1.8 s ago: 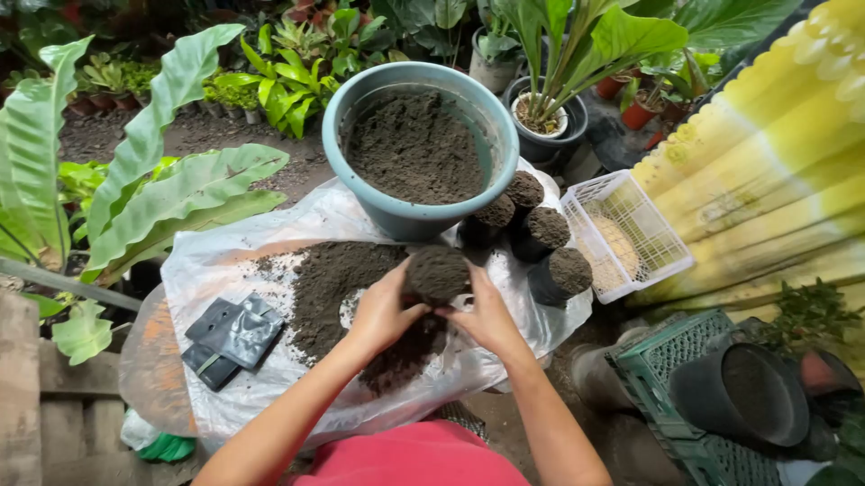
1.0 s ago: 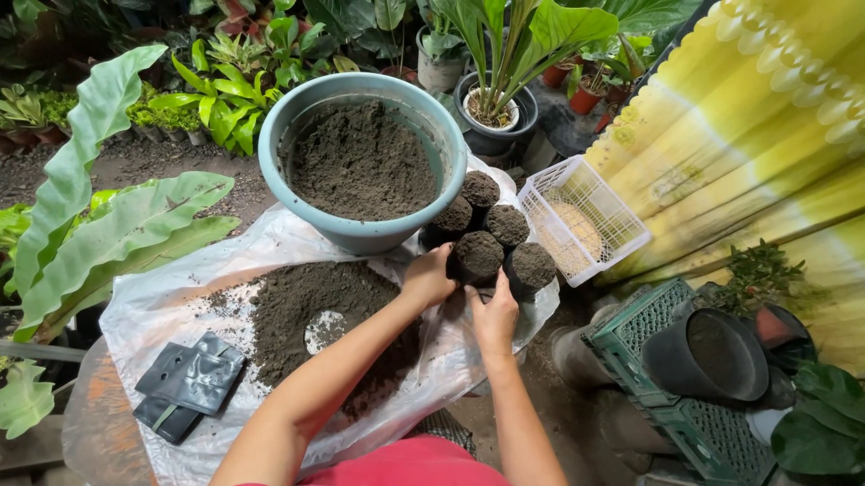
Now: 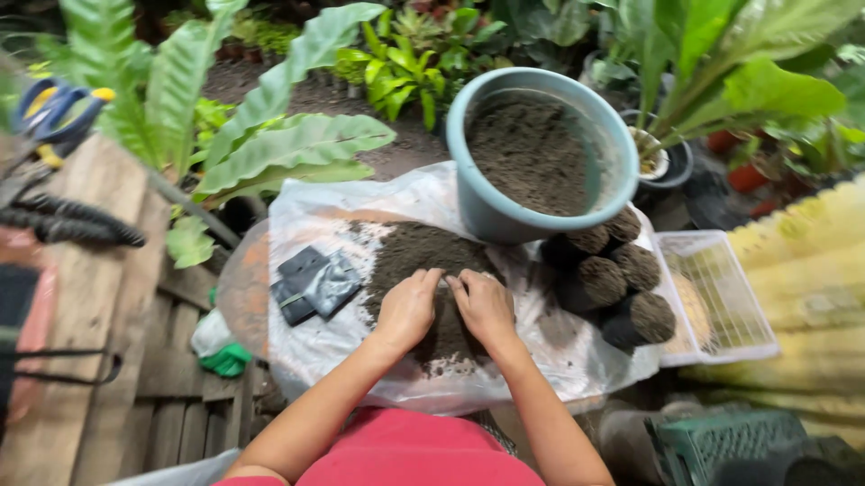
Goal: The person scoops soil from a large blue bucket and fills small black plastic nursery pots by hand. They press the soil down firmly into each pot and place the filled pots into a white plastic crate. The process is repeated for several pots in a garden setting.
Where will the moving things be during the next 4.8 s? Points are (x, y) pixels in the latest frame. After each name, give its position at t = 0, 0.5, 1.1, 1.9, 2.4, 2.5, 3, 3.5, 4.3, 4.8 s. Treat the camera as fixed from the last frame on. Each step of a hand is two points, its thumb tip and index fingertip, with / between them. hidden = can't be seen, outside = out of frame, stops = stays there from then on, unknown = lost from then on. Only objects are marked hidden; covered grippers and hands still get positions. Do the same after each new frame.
black plastic nursery bag: (314, 274) (301, 294) (392, 288) (435, 276) (434, 266) (432, 269) (452, 263) (432, 280) (434, 285) (438, 303)
left hand: (432, 290)/(439, 275) (316, 321)/(321, 293) (388, 296)/(389, 266) (419, 273)/(413, 242) (429, 280)/(424, 268) (421, 277)/(417, 262) (413, 284)/(428, 273) (404, 278)/(414, 261) (433, 305)/(451, 281) (419, 303)/(437, 282)
right hand: (452, 280)/(463, 288) (328, 310)/(336, 290) (398, 282)/(400, 267) (447, 277)/(453, 266) (426, 289)/(444, 280) (429, 285)/(447, 275) (479, 263)/(488, 257) (452, 298)/(441, 278) (441, 309)/(442, 312) (454, 311)/(428, 303)

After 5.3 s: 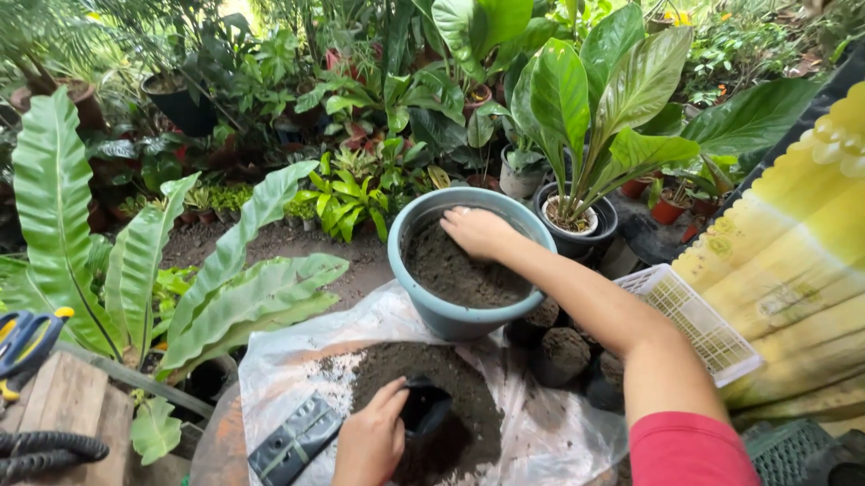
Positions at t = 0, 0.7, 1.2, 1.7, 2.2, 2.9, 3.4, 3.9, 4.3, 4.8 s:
black plastic nursery bag: (424, 408) (429, 412) (428, 406) (427, 406) (413, 405) (398, 397) stops
left hand: (394, 418)/(405, 394) (399, 421)/(412, 392) (399, 419)/(413, 389) (398, 413)/(409, 391) (388, 407)/(396, 385) (375, 401)/(379, 378) (385, 395)/(383, 384) (384, 398)/(380, 370) (389, 410)/(384, 371) (389, 411)/(384, 380)
right hand: (462, 233)/(446, 218) (454, 266)/(461, 246) (435, 293)/(447, 268) (447, 311)/(449, 283) (451, 313)/(443, 282) (393, 346)/(382, 336) (390, 392)/(393, 365) (418, 373)/(390, 366) (408, 391)/(407, 389) (410, 402)/(412, 398)

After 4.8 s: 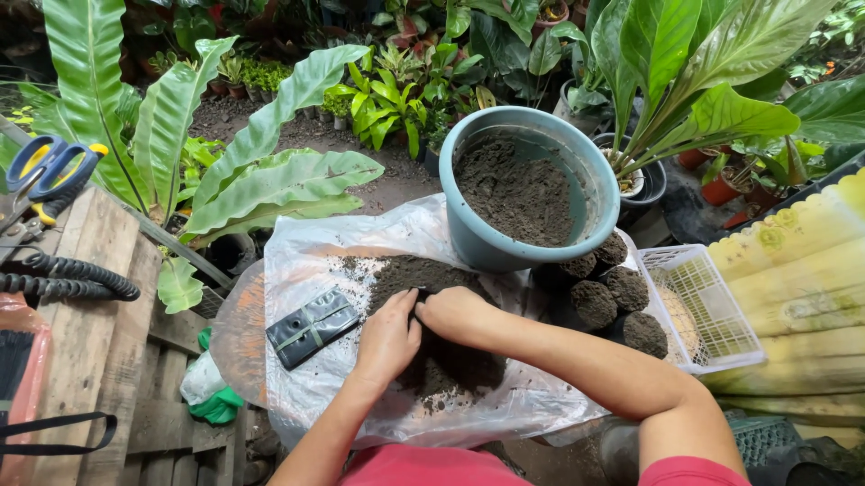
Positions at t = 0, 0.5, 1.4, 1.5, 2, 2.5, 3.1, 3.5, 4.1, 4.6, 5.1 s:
black plastic nursery bag: (423, 313) (421, 316) (439, 310) (435, 321) (437, 309) (441, 318) stops
left hand: (413, 318)/(413, 289) (407, 321)/(411, 290) (414, 309)/(424, 284) (410, 317)/(419, 294) (418, 316)/(432, 291) (416, 316)/(428, 290) (433, 319)/(436, 292) (433, 321)/(435, 294) (424, 321)/(437, 298) (431, 316)/(435, 298) (418, 317)/(428, 300)
right hand: (431, 315)/(433, 313) (439, 311)/(442, 314) (460, 302)/(452, 296) (465, 317)/(456, 312) (445, 352)/(446, 346) (500, 194)/(486, 189) (466, 194)/(479, 180) (463, 200)/(469, 179) (473, 220)/(478, 215) (476, 238)/(477, 216) (484, 218)/(480, 203)

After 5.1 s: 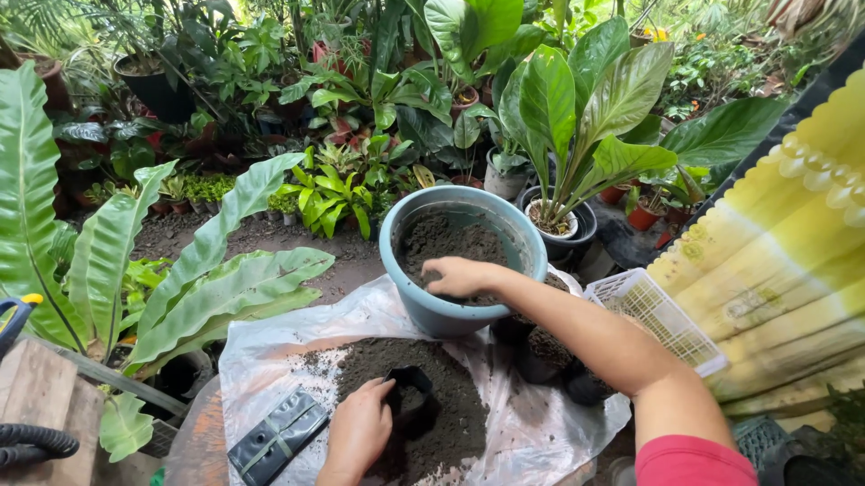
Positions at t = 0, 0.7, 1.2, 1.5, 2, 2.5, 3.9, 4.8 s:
black plastic nursery bag: (411, 397) (402, 406) (402, 407) (400, 404) (391, 403) (390, 408) (383, 412) (384, 414)
left hand: (381, 404)/(389, 382) (374, 403)/(379, 377) (379, 394)/(380, 370) (374, 395)/(379, 369) (369, 396)/(374, 370) stops
right hand: (426, 290)/(421, 276) (389, 371)/(384, 372) (392, 365)/(393, 381) (398, 391)/(388, 376) (389, 394)/(391, 392) (387, 410)/(386, 405) (390, 411)/(383, 415) (387, 408)/(393, 408)

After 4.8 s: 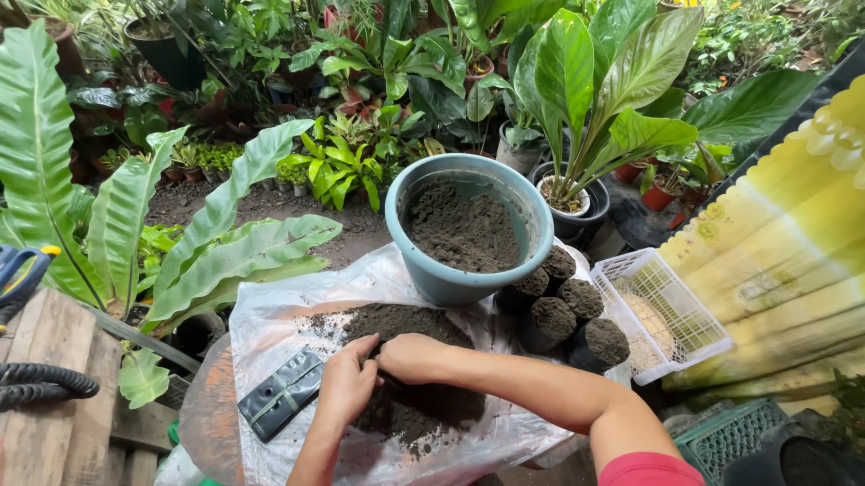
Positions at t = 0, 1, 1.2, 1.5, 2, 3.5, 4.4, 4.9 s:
black plastic nursery bag: (387, 375) (393, 356) (394, 367) (392, 367) (391, 362) (400, 358) (392, 349) (383, 339)
left hand: (369, 361)/(376, 334) (370, 359)/(378, 344) (366, 361)/(375, 345) (368, 365)/(378, 343) (362, 366)/(376, 343) (378, 350)/(389, 342) (357, 337)/(353, 320) (347, 333)/(391, 323)
right hand: (389, 371)/(395, 371) (414, 338)/(410, 335) (418, 364)/(413, 362) (412, 352)/(399, 350) (417, 348)/(419, 347) (413, 352)/(399, 347) (390, 370)/(394, 361) (386, 353)/(393, 338)

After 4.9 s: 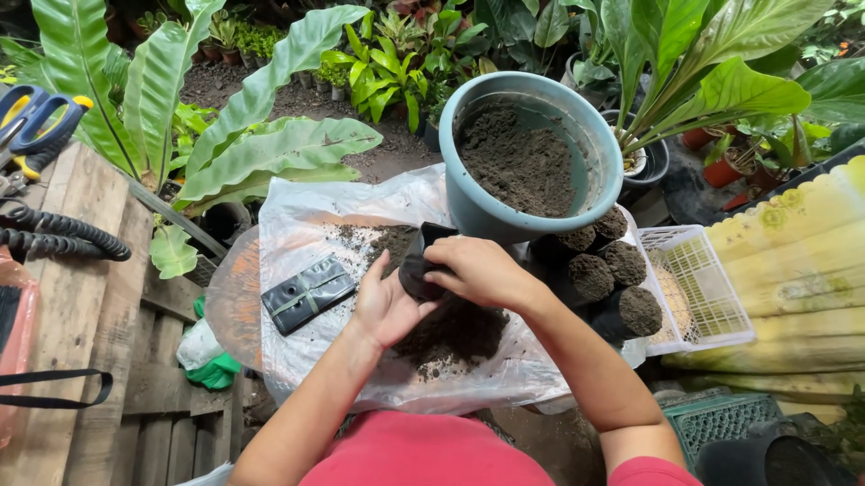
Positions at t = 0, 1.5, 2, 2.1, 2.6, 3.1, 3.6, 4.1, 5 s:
black plastic nursery bag: (424, 265) (423, 258) (428, 258) (429, 250) (417, 253) (433, 246) (433, 246) (436, 289) (438, 297)
left hand: (387, 251)/(434, 250) (373, 238)/(435, 237) (364, 239)/(419, 226) (379, 236)/(442, 242) (386, 243)/(426, 234) (384, 238)/(445, 238) (401, 238)/(429, 241) (426, 295)/(439, 284) (410, 289)/(422, 273)
right hand: (429, 280)/(438, 266) (444, 285)/(449, 273) (431, 262)/(430, 249) (439, 270)/(430, 256) (421, 278)/(432, 264) (430, 265)/(425, 248) (428, 268)/(439, 257) (459, 279)/(449, 276) (519, 163)/(513, 152)

